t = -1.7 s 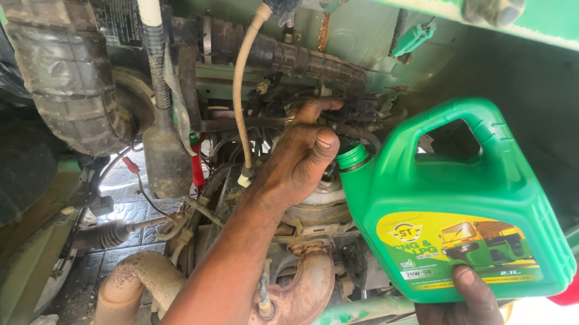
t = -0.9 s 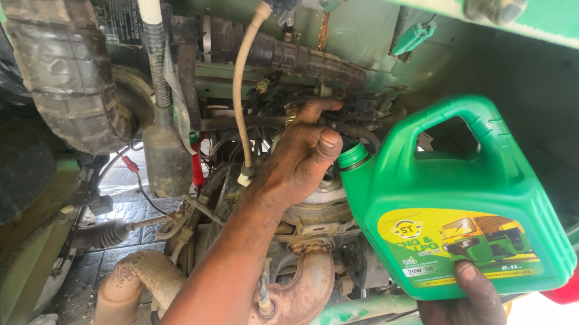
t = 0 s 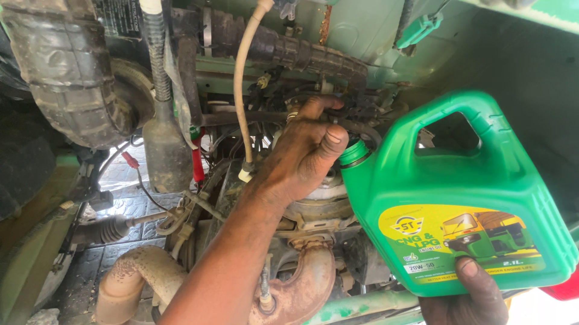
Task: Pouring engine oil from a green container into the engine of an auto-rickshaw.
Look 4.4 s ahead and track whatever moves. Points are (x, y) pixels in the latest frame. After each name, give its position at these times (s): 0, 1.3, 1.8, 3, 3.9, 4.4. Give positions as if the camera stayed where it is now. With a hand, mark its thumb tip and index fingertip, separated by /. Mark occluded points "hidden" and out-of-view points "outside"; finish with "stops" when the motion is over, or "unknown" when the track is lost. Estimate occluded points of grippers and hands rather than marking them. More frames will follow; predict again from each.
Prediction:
green engine oil container: hidden (460, 192) (462, 190) (464, 185) stops
left hand: (334, 136)/(330, 160) (334, 137)/(341, 156) (332, 137)/(340, 156) (331, 137)/(328, 155) (328, 137)/(325, 158) (327, 138)/(325, 159)

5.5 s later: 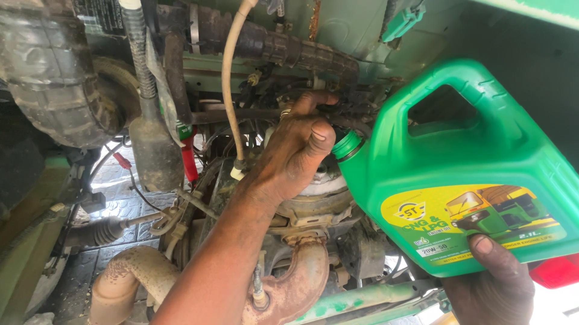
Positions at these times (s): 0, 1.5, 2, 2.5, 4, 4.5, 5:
right hand: (482, 241)/(478, 190) (480, 238)/(471, 188) (482, 239)/(470, 190) (480, 237)/(475, 187) (484, 235)/(481, 181) stops

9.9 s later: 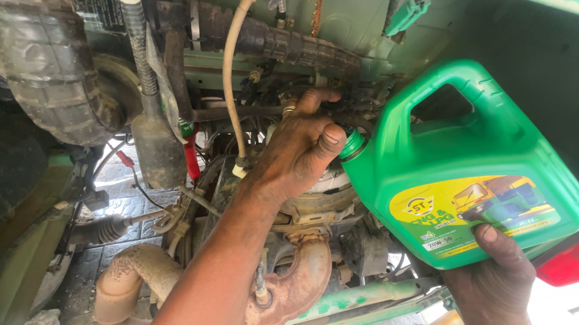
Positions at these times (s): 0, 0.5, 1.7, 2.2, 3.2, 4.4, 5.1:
green engine oil container: (463, 169) (463, 168) (465, 162) (466, 161) stops
right hand: (487, 229)/(475, 183) (488, 230)/(479, 180) (495, 225)/(484, 180) (501, 226)/(484, 178) (504, 222)/(491, 176) stops

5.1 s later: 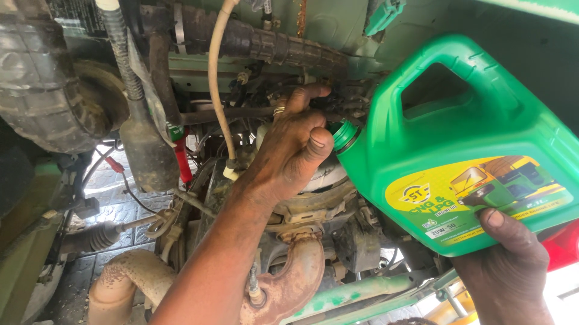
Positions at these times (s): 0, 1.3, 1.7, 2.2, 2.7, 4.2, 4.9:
right hand: (491, 215)/(480, 174) (494, 214)/(482, 170) (496, 216)/(487, 176) (492, 210)/(486, 162) (492, 211)/(488, 162) stops

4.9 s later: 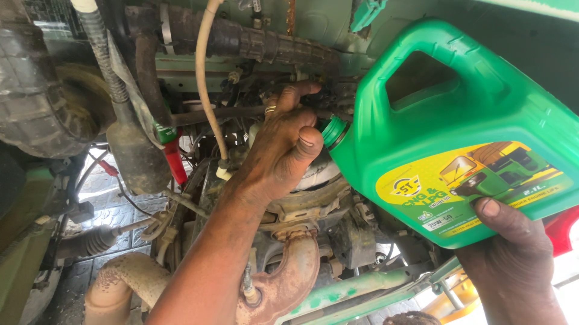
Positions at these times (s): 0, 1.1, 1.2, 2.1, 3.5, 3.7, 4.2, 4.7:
left hand: (304, 139)/(304, 149) (304, 139)/(305, 150) (304, 138)/(305, 150) (306, 120)/(323, 137) (310, 122)/(329, 131) (312, 122)/(323, 139) (311, 124)/(330, 138) (312, 125)/(329, 139)
right hand: (488, 203)/(481, 152) (486, 201)/(480, 155) (489, 203)/(482, 153) (492, 202)/(483, 152) (492, 200)/(487, 148) (493, 199)/(491, 156) stops

